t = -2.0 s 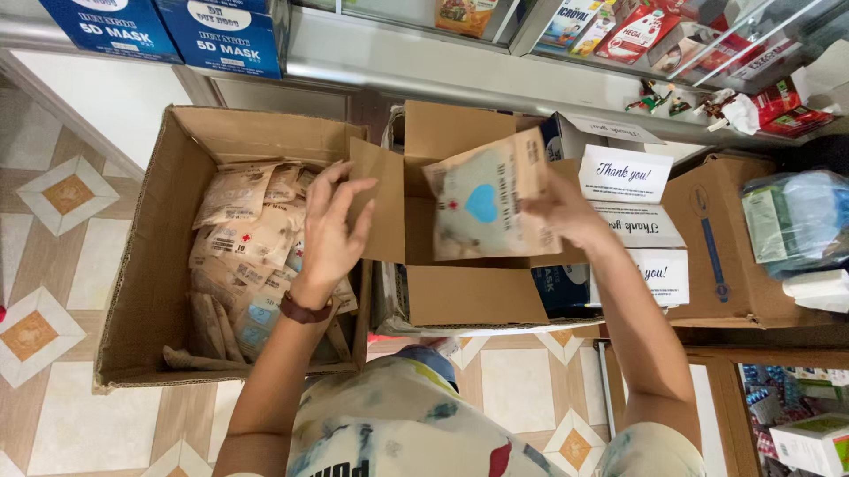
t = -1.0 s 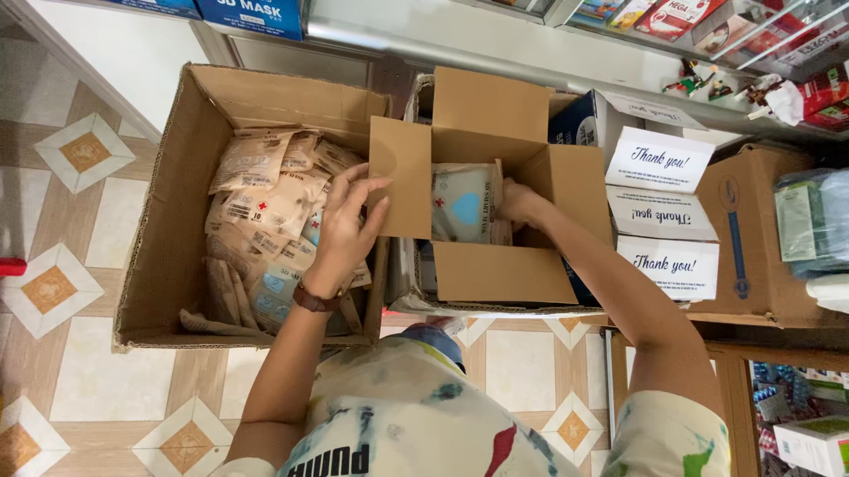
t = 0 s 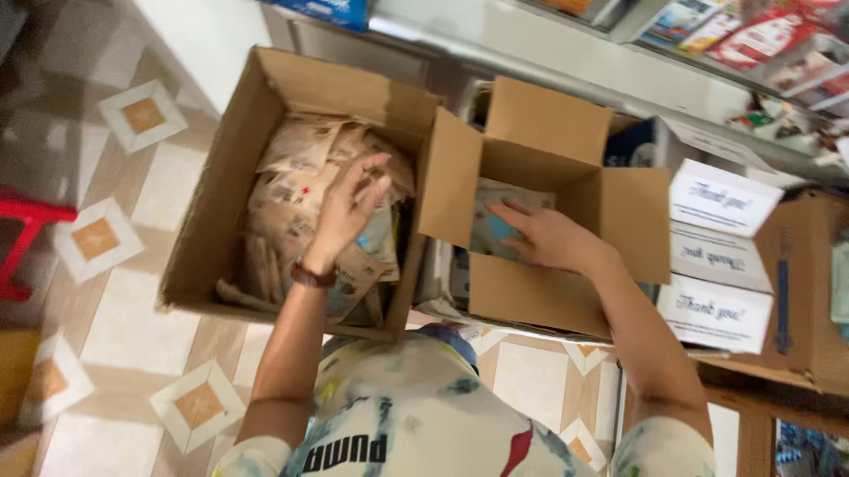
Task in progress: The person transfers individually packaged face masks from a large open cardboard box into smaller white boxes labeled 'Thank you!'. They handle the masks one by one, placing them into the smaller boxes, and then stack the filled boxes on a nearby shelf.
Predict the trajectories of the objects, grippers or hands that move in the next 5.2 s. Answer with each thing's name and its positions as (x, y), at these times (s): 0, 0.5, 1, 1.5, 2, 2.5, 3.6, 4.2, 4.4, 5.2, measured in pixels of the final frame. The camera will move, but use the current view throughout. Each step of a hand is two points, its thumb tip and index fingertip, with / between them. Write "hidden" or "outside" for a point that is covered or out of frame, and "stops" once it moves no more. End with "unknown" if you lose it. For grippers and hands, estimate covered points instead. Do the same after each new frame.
beige face mask packet with blue heart: (377, 233) (374, 226) (364, 228) (308, 108) (513, 100) (574, 147) (507, 214) (508, 216) stops
beige face mask packet with blue heart: hidden hidden hidden (369, 231) (369, 231) (369, 231) (369, 231) (369, 231) (369, 231) (353, 218)
left hand: (387, 182)/(386, 160) (350, 241)/(360, 231) (347, 199)/(347, 203) (248, 144)/(244, 147) (446, 189)/(432, 194) (533, 259)/(527, 241) (437, 219)/(439, 191) (392, 179)/(390, 144) (361, 184)/(354, 172) (392, 242)/(395, 238)
right hand: (510, 244)/(493, 205) (511, 272)/(518, 235) (507, 272)/(509, 239) (529, 262)/(534, 232) (540, 306)/(586, 223) (616, 192)/(608, 165) (529, 191)/(524, 175) (515, 236)/(505, 201) (513, 251)/(505, 210) (509, 253)/(516, 228)

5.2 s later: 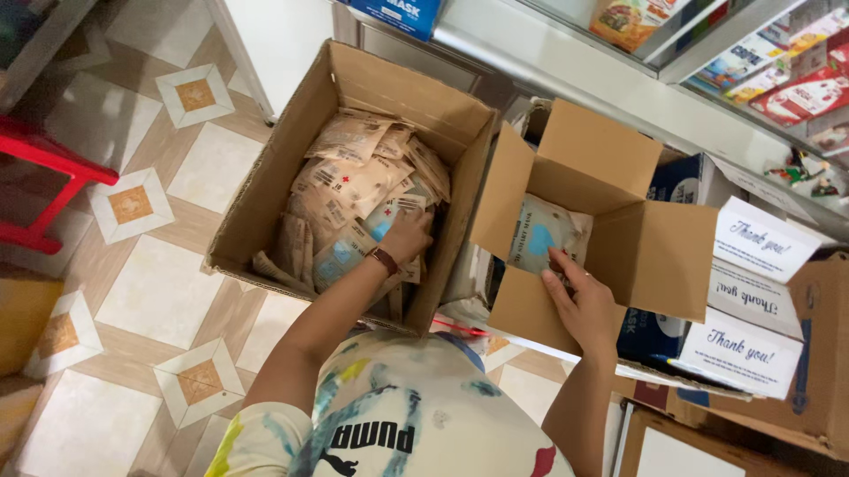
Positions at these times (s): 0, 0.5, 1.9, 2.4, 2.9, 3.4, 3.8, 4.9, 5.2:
beige face mask packet with blue heart: (397, 217) (406, 228) (584, 218) (612, 227) (558, 221) (544, 233) (542, 234) (553, 238) (553, 238)
left hand: (424, 247)/(426, 244) (412, 202)/(409, 196) (501, 173)/(499, 170) (498, 166)/(495, 151) (483, 203)/(490, 170) (479, 203)/(485, 171) (475, 195)/(477, 158) (364, 239)/(361, 244) (355, 203)/(358, 202)
right hand: (546, 273)/(556, 251) (546, 272)/(555, 248) (649, 277)/(684, 248) (674, 274)/(681, 239) (585, 244)/(596, 240) (548, 263)/(559, 241) (547, 258)/(543, 252) (536, 306)/(542, 272) (547, 302)/(555, 271)

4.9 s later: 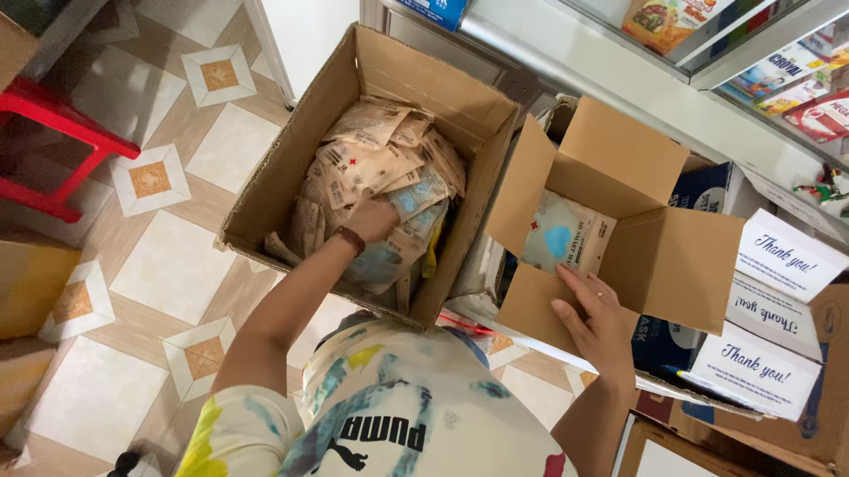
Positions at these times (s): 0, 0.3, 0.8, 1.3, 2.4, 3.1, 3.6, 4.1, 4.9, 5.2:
beige face mask packet with blue heart: (406, 212) (396, 210) (415, 102) (623, 188) (598, 219) (570, 226) (578, 228) (564, 229) stops
beige face mask packet with blue heart: hidden hidden hidden hidden hidden hidden hidden (300, 233) (310, 250) (349, 197)
left hand: (381, 226)/(378, 230) (376, 188)/(379, 188) (397, 134)/(397, 121) (518, 201)/(530, 202) (497, 198)/(505, 171) (497, 200)/(508, 185) (455, 164)/(462, 141) (316, 195)/(313, 187) (301, 222)/(305, 220) (318, 165)/(315, 166)
right hand: (554, 302)/(562, 269) (565, 299)/(575, 269) (576, 290)/(577, 267) (699, 291)/(643, 253) (648, 243)/(654, 227) (597, 254)/(629, 219) (581, 271)/(588, 241) (553, 278)/(556, 266) stops

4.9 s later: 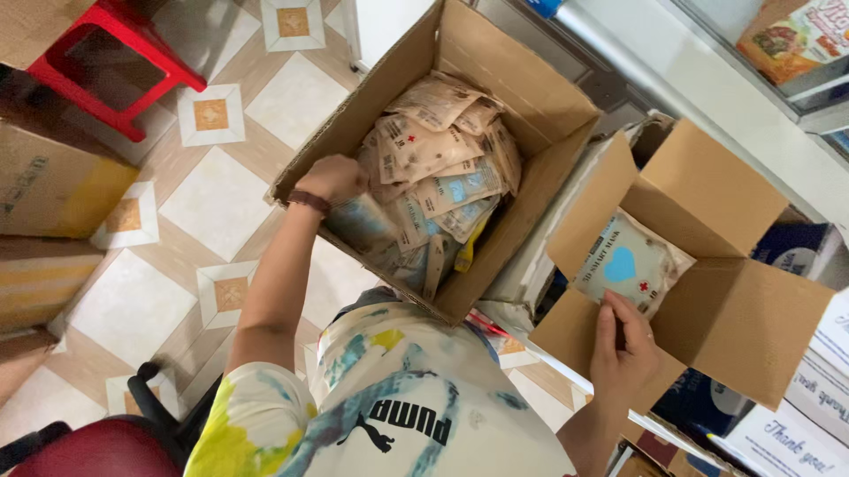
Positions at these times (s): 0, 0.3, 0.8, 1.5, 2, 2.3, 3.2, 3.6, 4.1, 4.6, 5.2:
beige face mask packet with blue heart: (358, 219) (411, 175) (497, 88) (694, 273) (685, 255) (645, 243) (650, 252) (654, 259) stops
beige face mask packet with blue heart: hidden hidden hidden hidden hidden hidden hidden hidden hidden (436, 199) (485, 155)
left hand: (355, 189)/(358, 187) (388, 137)/(384, 137) (412, 129)/(409, 131) (592, 288)/(614, 282) (578, 246)/(598, 230) (576, 244)/(593, 229) (562, 218)/(578, 187) (485, 203)/(483, 197) (466, 226)/(475, 189) (462, 193)/(459, 181) (446, 159)/(447, 163)
right hand: (607, 309)/(612, 296) (607, 309)/(611, 296) (582, 311)/(576, 291) (721, 311)/(738, 292) (734, 286)/(748, 266) (678, 259)/(686, 242) (639, 284)/(639, 270) (604, 300)/(623, 282) (605, 297)/(622, 280) (607, 304)/(622, 285) (616, 303)/(628, 284)

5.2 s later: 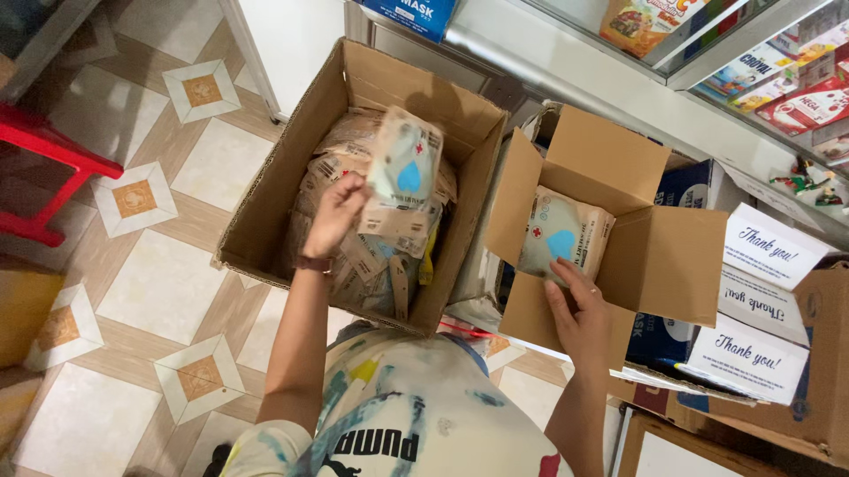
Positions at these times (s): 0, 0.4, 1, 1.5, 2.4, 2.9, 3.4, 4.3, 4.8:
beige face mask packet with blue heart: (402, 179) (397, 165) (598, 255) (595, 236) (577, 232) stops
beige face mask packet with blue heart: hidden hidden hidden hidden hidden (411, 225) (399, 224) (393, 193) (423, 189)
left hand: (367, 191)/(369, 194) (334, 184)/(346, 170) (492, 224)/(509, 228) (484, 258)/(494, 232) (469, 243)/(483, 238) (410, 212)/(409, 208) (401, 248)/(421, 220) (353, 194)/(357, 194) (340, 179)/(341, 174)
right hand: (548, 284)/(554, 265) (535, 289)/(539, 270) (630, 296)/(679, 269) (609, 266)/(603, 249) (557, 270)/(556, 245) (538, 264)/(551, 239) (533, 265)/(546, 241) (536, 268)/(547, 243) (554, 276)/(559, 236)

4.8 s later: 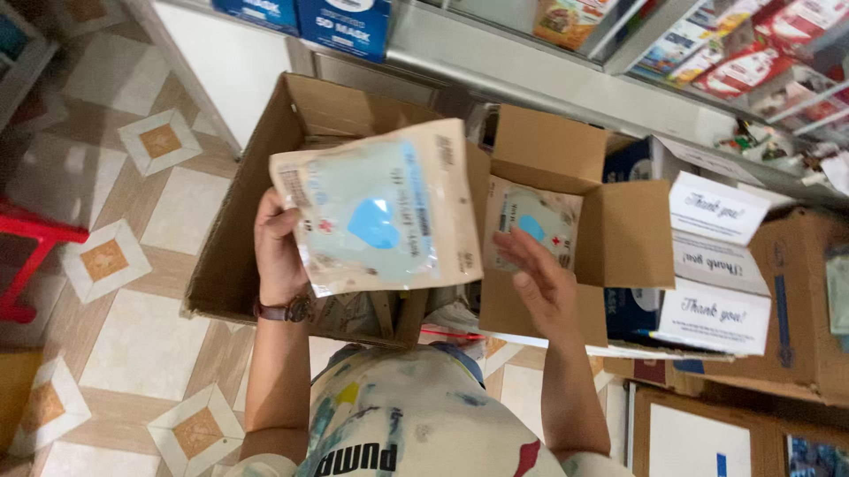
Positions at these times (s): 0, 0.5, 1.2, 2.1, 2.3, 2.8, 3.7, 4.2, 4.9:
beige face mask packet with blue heart: (378, 209) (562, 209) (543, 217) (539, 228) (530, 229) stops
beige face mask packet with blue heart: hidden hidden hidden hidden (373, 258) (360, 252) (365, 262) (425, 272) (581, 197)
left hand: (295, 212)/(295, 207) (428, 202)/(427, 203) (438, 239)/(440, 214) (427, 229)/(433, 207) (384, 207)/(389, 188) (375, 284)/(362, 282) (315, 224)/(326, 213) (361, 231)/(365, 213) (451, 243)/(454, 228)
right hand: (514, 273)/(513, 234) (601, 231)/(621, 198) (577, 221)/(580, 206) (527, 267)/(525, 244) (511, 286)/(514, 256) (487, 279)/(496, 259) (421, 339)/(423, 289) (466, 287)/(456, 272) (617, 164)/(610, 155)

